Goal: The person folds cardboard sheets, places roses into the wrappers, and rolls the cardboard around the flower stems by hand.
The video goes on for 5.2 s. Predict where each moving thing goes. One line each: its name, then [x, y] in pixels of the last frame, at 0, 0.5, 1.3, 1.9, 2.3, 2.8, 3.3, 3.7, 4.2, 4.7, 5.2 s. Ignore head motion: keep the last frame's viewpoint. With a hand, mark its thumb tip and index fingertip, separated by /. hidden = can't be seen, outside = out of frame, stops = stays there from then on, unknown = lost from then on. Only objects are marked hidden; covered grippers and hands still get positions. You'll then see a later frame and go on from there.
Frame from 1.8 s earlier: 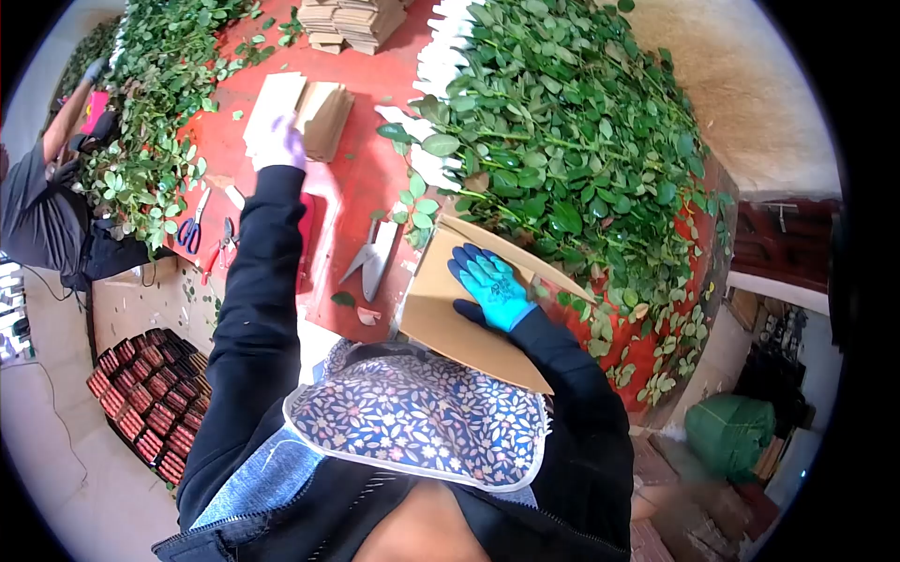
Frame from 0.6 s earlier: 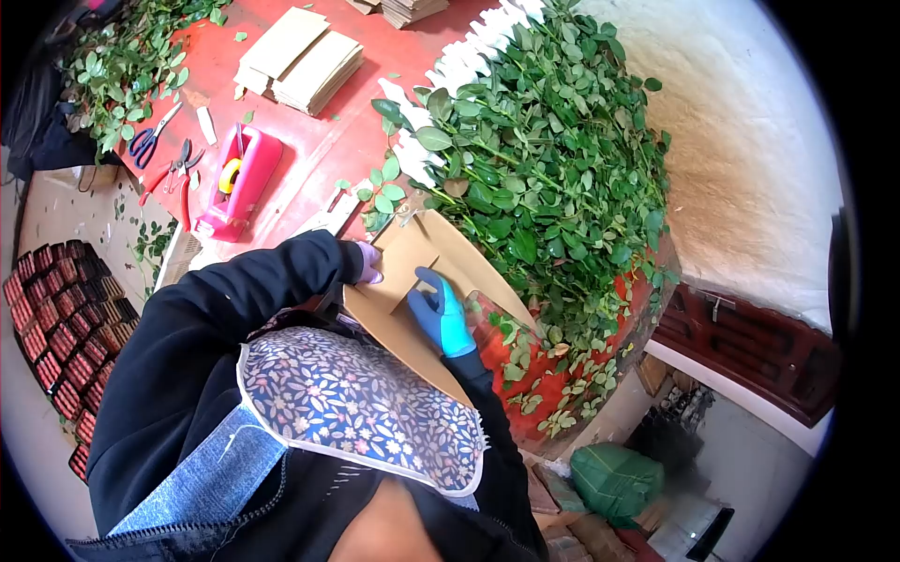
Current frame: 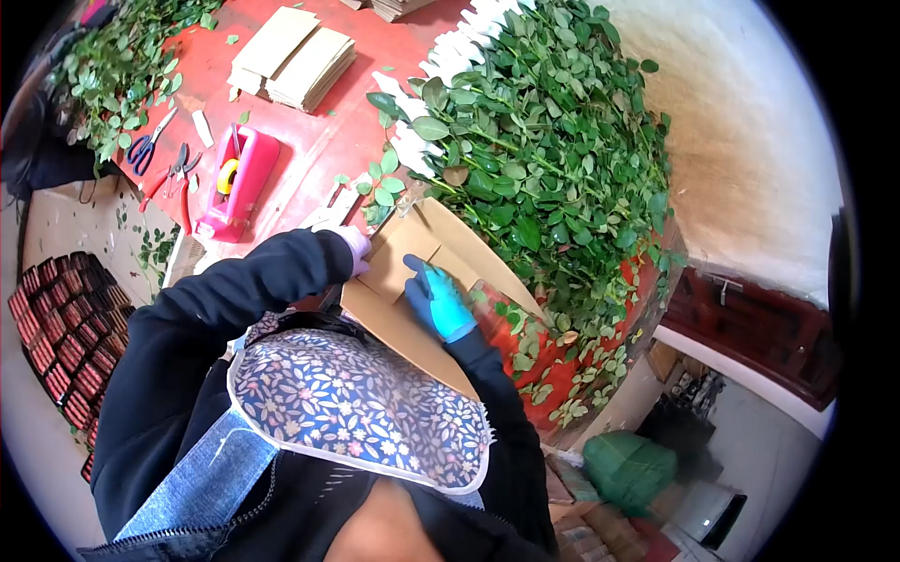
large cardboard wrapper sheet: [422, 281] [422, 282] [415, 288] [420, 291] [413, 296] [425, 291] [430, 301] [424, 301] [422, 294] stops
small bunch of roses: hidden hidden hidden hidden hidden [554, 161] [528, 159] [640, 141] [521, 176] [480, 172] [504, 163]
left hand: [365, 270]/[356, 258] [326, 326]/[364, 321] [264, 529]/[306, 551] [288, 494]/[317, 514] [367, 242]/[392, 233] [391, 252]/[408, 241] [384, 259]/[403, 248] [384, 253]/[398, 244] [382, 254]/[400, 242] [386, 255]/[401, 246] [386, 256]/[406, 248]
right hand: [412, 284]/[411, 258] [414, 281]/[410, 259] [418, 279]/[413, 261] [417, 280]/[413, 262] [417, 280]/[414, 258] [440, 339]/[433, 321] [512, 157]/[506, 146] [652, 174]/[658, 143] [527, 185]/[531, 173] [488, 180]/[486, 173] [513, 175]/[516, 158]

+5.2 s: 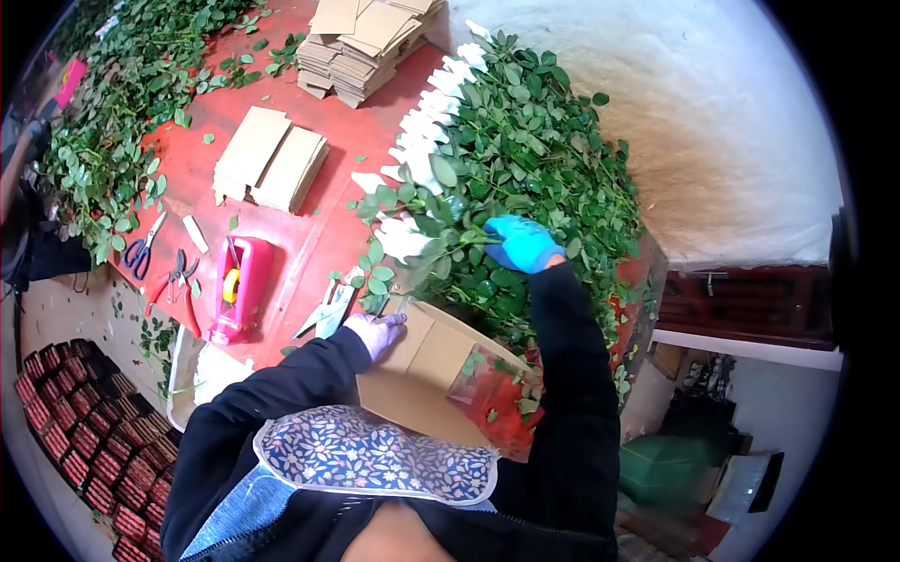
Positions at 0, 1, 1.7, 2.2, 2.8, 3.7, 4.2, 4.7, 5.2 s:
large cardboard wrapper sheet: [429, 365] [435, 384] stops
small cardboard insert: [404, 339] [402, 320] [402, 320] [402, 320] hidden hidden hidden hidden hidden
small bunch of roses: [478, 236] [488, 395] [442, 377] [451, 368] [438, 366] [456, 376] [459, 376] [462, 379] [463, 384]
rose with brownish leaves: hidden hidden hidden hidden [473, 271] [477, 285] [527, 247] [561, 210] [533, 227]
left hand: [385, 338]/[402, 327] [364, 338]/[397, 311] [376, 352]/[383, 328] [375, 361]/[393, 340] [375, 361]/[408, 341] [380, 358]/[399, 351] [377, 359]/[386, 353] [377, 363]/[390, 354] [381, 366]/[399, 355]
right hand: [488, 248]/[488, 230] [498, 418]/[496, 408] [455, 389]/[446, 376] [476, 366]/[482, 352] [453, 364]/[461, 358] [486, 299]/[488, 273] [554, 269]/[554, 247] [583, 240]/[583, 220] [505, 307]/[507, 284]

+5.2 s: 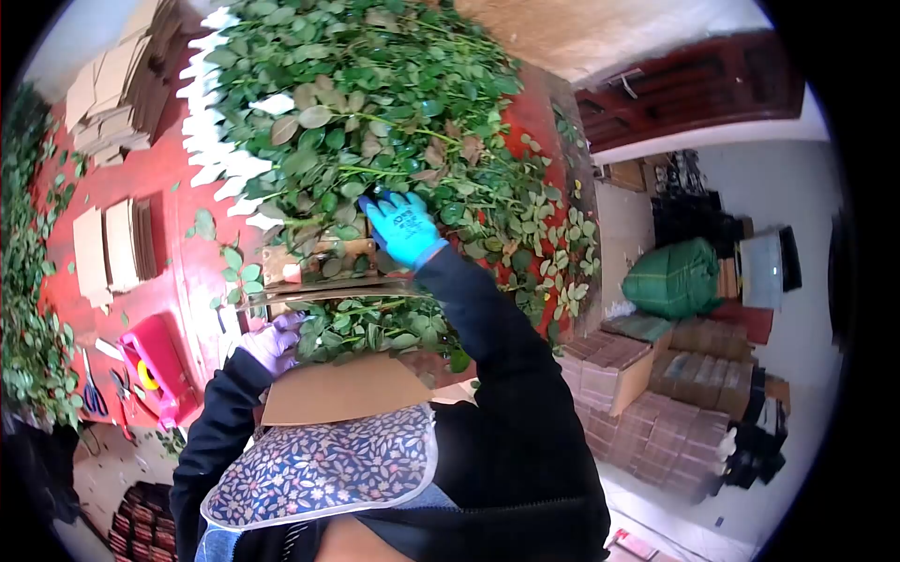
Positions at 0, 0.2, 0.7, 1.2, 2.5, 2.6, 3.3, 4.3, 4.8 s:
large cardboard wrapper sheet: [352, 358] [352, 358] [352, 358] [352, 358] [333, 347] [333, 350] [340, 348] [331, 353] [331, 353]
small bunch of roses: [382, 326] [386, 324] [368, 315] [351, 329] [376, 321] [368, 325] [368, 323] [370, 319] [358, 329]
rose with red-green leaves: [359, 222] [369, 218] [425, 141] [358, 318] [369, 310] [363, 314] [366, 310] [370, 301] hidden
rose with broad green leaves: hidden hidden hidden hidden hidden hidden [341, 196] [382, 219] [364, 315]
left hand: [298, 354]/[305, 336] [294, 348]/[305, 324] [290, 348]/[295, 332] [303, 326]/[298, 316] [289, 350]/[296, 318] [292, 345]/[298, 314] [291, 334]/[291, 327] [296, 333]/[293, 325] [304, 319]/[301, 308]
right hand: [380, 225]/[369, 202] [399, 213]/[386, 206] [441, 192]/[440, 165] [392, 327]/[372, 311] [393, 287]/[390, 282] [394, 291]/[389, 287] [404, 295]/[393, 282] [409, 215]/[399, 188] [401, 321]/[392, 307]

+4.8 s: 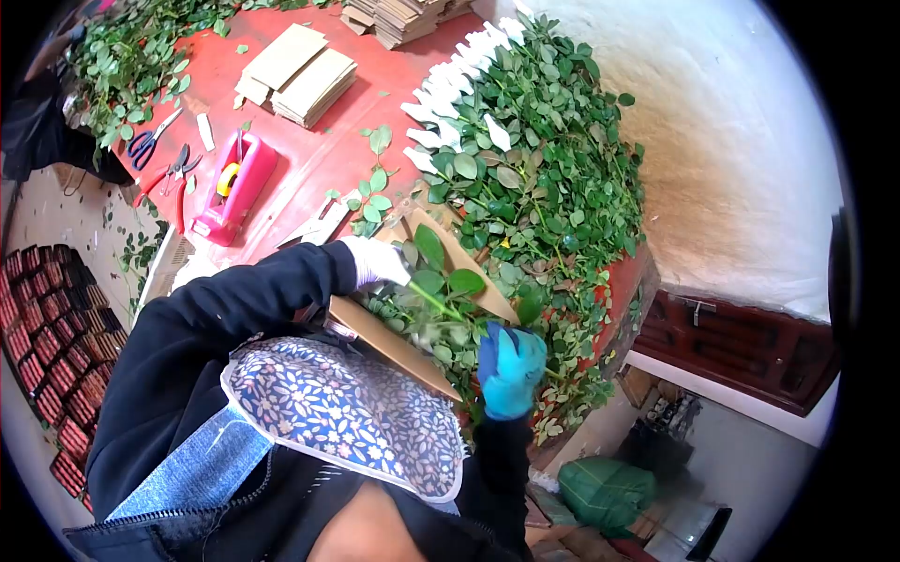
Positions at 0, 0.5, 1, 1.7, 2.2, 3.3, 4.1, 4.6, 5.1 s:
small bunch of roses: [443, 321] [429, 320] [429, 320] [429, 320] [429, 320] [422, 312] [428, 310] [415, 303] [423, 305]
rose with broad green leaves: [464, 316] [464, 313] [455, 311] [452, 313] [444, 308] [433, 300] stops
white mesh bud sleeves: hidden [408, 256] [405, 262] [397, 272] [391, 267] [375, 263] [347, 220] [330, 271] [335, 249]
left hand: [394, 277]/[397, 268] [381, 276]/[398, 264] [364, 293]/[375, 286] [361, 287]/[377, 283] [369, 252]/[387, 249] [380, 251]/[384, 235] [345, 191]/[349, 193] [360, 254]/[361, 251] [342, 227]/[334, 230]
right hand: [485, 343]/[493, 327] [471, 323]/[478, 307] [420, 290]/[429, 277] [425, 299]/[432, 278] [422, 287]/[431, 268] [421, 285]/[428, 262] [416, 286]/[426, 265] [415, 287]/[424, 267] [423, 281]/[429, 263]

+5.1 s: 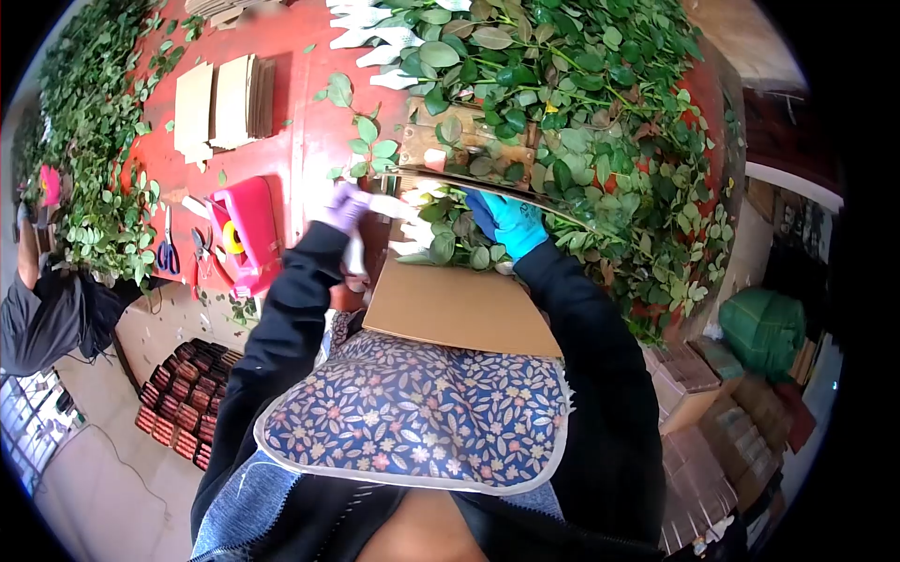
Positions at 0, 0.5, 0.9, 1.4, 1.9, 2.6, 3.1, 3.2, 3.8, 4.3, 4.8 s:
small bunch of roses: [471, 244] [464, 243] [489, 232] [493, 230] [499, 235] [502, 234] [498, 219] [504, 218] [495, 224] [501, 232] [492, 229]
white mesh bud sleeves: [373, 218] [407, 239] [412, 243] [342, 238] [410, 243] [396, 246] [282, 344] [301, 335] hidden hidden hidden
left hand: [364, 195]/[358, 203] [413, 239]/[405, 221] [407, 239]/[401, 238] [331, 226]/[325, 235] [401, 245]/[403, 237] [381, 236]/[374, 241] [278, 338]/[275, 338] [281, 354]/[273, 343] [394, 260]/[418, 261] [409, 259]/[412, 259] [405, 254]/[420, 253]
right hand: [476, 201]/[467, 182] [464, 234]/[458, 196] [465, 243]/[467, 236] [458, 246]/[462, 233] [454, 264]/[456, 255] [448, 257]/[441, 249] [457, 247]/[445, 240] [463, 247]/[460, 242] [454, 247]/[444, 239] [447, 247]/[461, 244] [445, 249]/[455, 245]

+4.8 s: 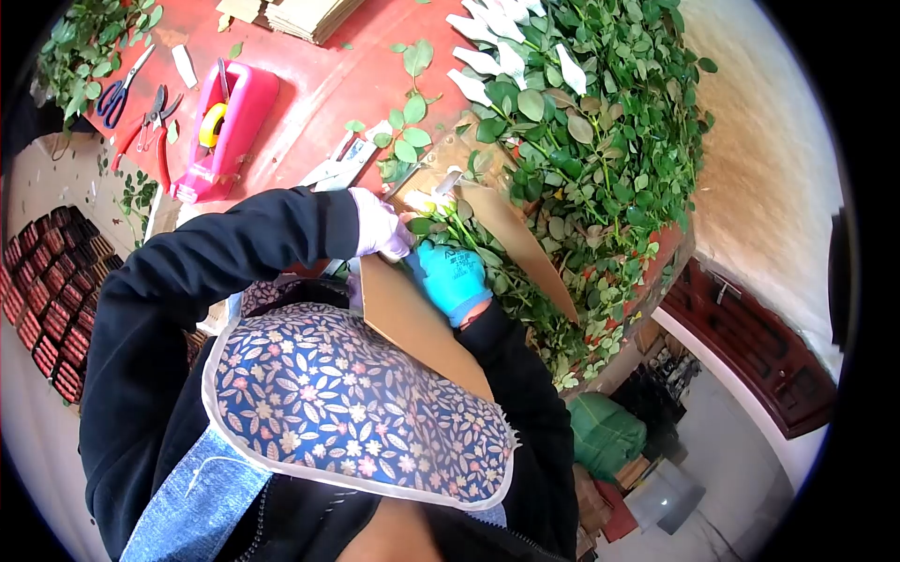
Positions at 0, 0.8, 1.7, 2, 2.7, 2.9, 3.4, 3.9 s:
small bunch of roses: [471, 267] [472, 267] [465, 279] [471, 272] [457, 277] [447, 271] stops
left hand: [389, 249]/[401, 255] [384, 253]/[393, 251] [395, 248]/[410, 239] [398, 245]/[429, 236] [392, 240]/[425, 231] [390, 243]/[419, 230] [411, 231]/[445, 226] [405, 237]/[437, 213]
right hand: [417, 260]/[424, 260] [424, 242]/[435, 243] [457, 249]/[456, 231] [455, 253]/[455, 234] [465, 244]/[478, 222] [456, 227]/[469, 205] [457, 226]/[461, 212] [449, 223]/[454, 216]

